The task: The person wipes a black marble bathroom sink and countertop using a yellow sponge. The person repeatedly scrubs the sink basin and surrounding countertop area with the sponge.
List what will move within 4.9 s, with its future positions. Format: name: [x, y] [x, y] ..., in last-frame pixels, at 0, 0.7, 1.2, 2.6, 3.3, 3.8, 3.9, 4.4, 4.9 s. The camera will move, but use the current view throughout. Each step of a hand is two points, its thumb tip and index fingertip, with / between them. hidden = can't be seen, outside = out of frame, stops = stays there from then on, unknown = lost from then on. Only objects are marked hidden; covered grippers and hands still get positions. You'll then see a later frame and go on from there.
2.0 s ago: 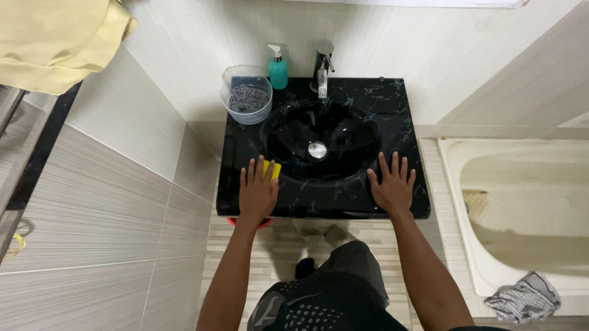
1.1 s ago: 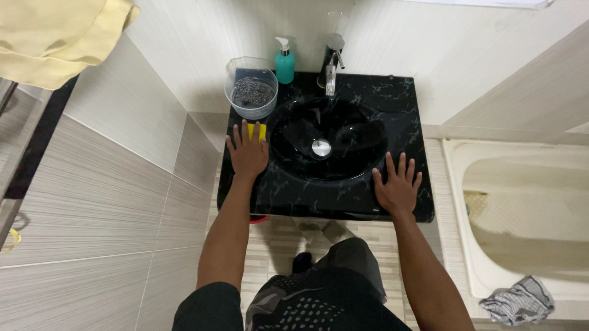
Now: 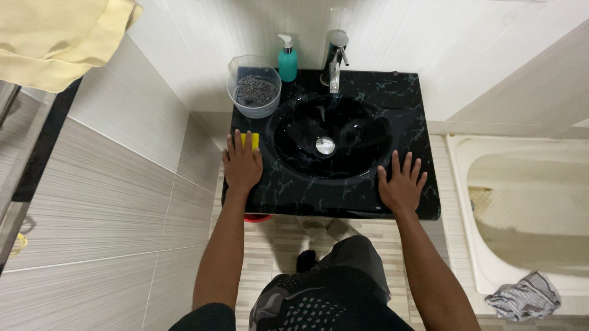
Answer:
yellow sponge: [248, 143] [254, 169] [269, 167] [306, 114] [321, 176] [323, 177] [324, 174] [347, 169] [379, 138]
left hand: [257, 150]/[247, 132] [263, 178]/[254, 159] [275, 177]/[270, 158] [298, 123]/[314, 105] [324, 179]/[318, 176] [308, 179]/[308, 167] [300, 180]/[298, 166] [289, 169]/[286, 158] [287, 166]/[284, 154]
right hand: [379, 169]/[396, 151] [379, 169]/[396, 152] [333, 189]/[344, 172] [325, 190]/[338, 173] [328, 188]/[345, 160] [327, 187]/[332, 173] [323, 178]/[330, 169] [344, 182]/[348, 169] [365, 156]/[378, 137]

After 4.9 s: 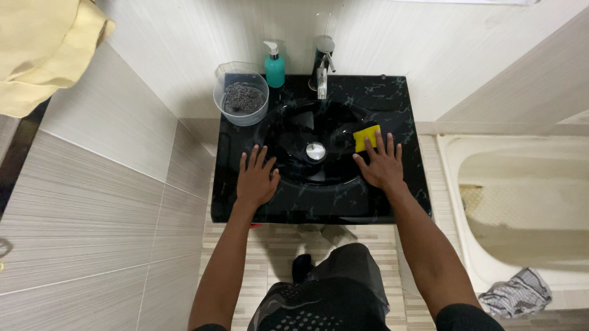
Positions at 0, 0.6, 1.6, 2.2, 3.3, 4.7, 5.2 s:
yellow sponge: [367, 139] [361, 169] [295, 113] [354, 128] [311, 173] [302, 177] [347, 164]
right hand: [354, 157]/[366, 138] [347, 191]/[360, 169] [288, 135]/[293, 114] [346, 149]/[352, 126] [308, 177]/[315, 173] [297, 183]/[304, 170] [336, 177]/[339, 166]

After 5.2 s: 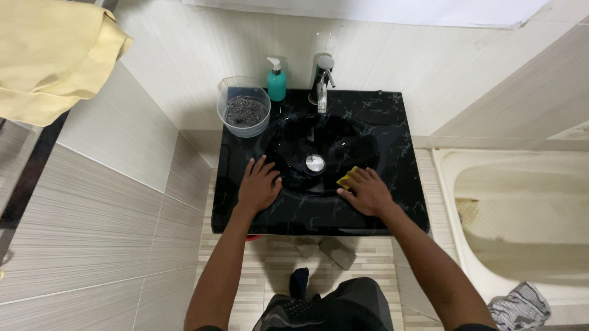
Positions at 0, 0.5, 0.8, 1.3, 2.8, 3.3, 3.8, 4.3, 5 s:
yellow sponge: [350, 178] [313, 189] [303, 192] [362, 164] [314, 193] [350, 189] [370, 174] [324, 199] [372, 136]
right hand: [339, 191]/[342, 180] [304, 199]/[308, 187] [297, 203]/[299, 187] [347, 178]/[352, 167] [306, 201]/[314, 187] [339, 208]/[343, 187] [351, 190]/[361, 172] [314, 213]/[320, 192] [357, 155]/[363, 132]

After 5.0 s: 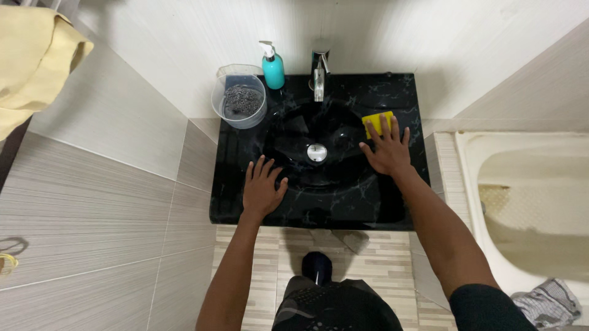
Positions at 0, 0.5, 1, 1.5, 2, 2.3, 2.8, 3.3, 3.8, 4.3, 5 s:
yellow sponge: [378, 125] [367, 107] [357, 95] [375, 136] [316, 184] [334, 190] [391, 159] [365, 180] [311, 194] [298, 191] [258, 150]
left hand: [285, 179]/[279, 168] [283, 174]/[276, 163] [283, 171]/[276, 160] [282, 166]/[277, 158] [278, 165]/[275, 161] [276, 165]/[273, 159] [277, 165]/[262, 144] [289, 175]/[282, 164] [305, 180]/[303, 161] [295, 192]/[294, 177] [266, 159]/[250, 141]
right hand: [362, 145]/[369, 121] [355, 129]/[358, 103] [347, 117]/[349, 93] [356, 160]/[365, 138] [305, 198]/[308, 180] [327, 209]/[329, 185] [369, 179]/[382, 155] [343, 201]/[357, 177] [309, 206]/[321, 173] [356, 204]/[360, 179] [372, 183]/[385, 161]

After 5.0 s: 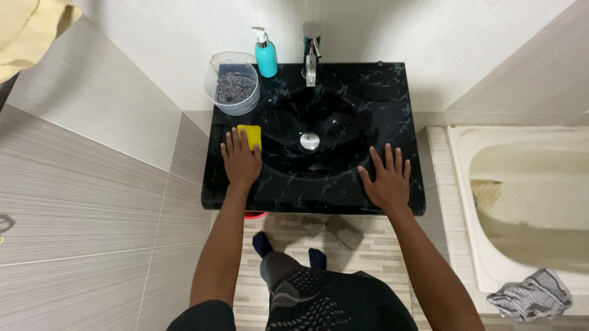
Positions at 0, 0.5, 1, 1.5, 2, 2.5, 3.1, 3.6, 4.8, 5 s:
yellow sponge: [248, 138] [257, 146] [249, 129] [268, 124] [286, 106] [307, 94] [341, 93] [356, 111] [283, 129] [294, 122]
left hand: [256, 147]/[241, 130] [264, 156]/[249, 137] [260, 140]/[241, 124] [268, 141]/[263, 114] [282, 117]/[280, 94] [303, 108]/[299, 84] [338, 109]/[337, 82] [353, 123]/[351, 100] [279, 140]/[285, 120] [290, 133]/[298, 113]
right hand: [360, 169]/[372, 148] [361, 164]/[377, 143] [360, 162]/[378, 141] [360, 162]/[378, 141] [360, 161]/[377, 140] [358, 160]/[377, 139] [358, 159]/[375, 136] [372, 151]/[388, 136] [380, 151]/[397, 140] [380, 150]/[397, 139]

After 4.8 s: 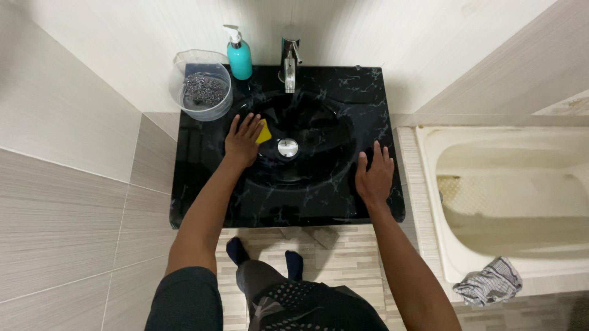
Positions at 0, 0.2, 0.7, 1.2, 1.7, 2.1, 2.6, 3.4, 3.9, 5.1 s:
yellow sponge: [260, 131] [270, 123] [329, 128] [302, 174] [258, 132] [264, 162] [305, 182] [273, 201] [361, 221] [368, 175]
left hand: [256, 142]/[261, 122] [266, 135]/[275, 114] [331, 145]/[323, 120] [305, 179]/[297, 170] [263, 152]/[259, 123] [275, 169]/[260, 151] [306, 184]/[301, 181] [244, 197]/[239, 173] [242, 199]/[237, 176] [277, 212]/[261, 183]
right hand: [362, 154]/[376, 142] [361, 153]/[377, 140] [362, 151]/[379, 140] [360, 152]/[376, 140] [359, 152]/[377, 140] [359, 154]/[373, 140] [351, 164]/[355, 152] [272, 216]/[266, 196] [356, 226]/[350, 219] [364, 179]/[365, 159]

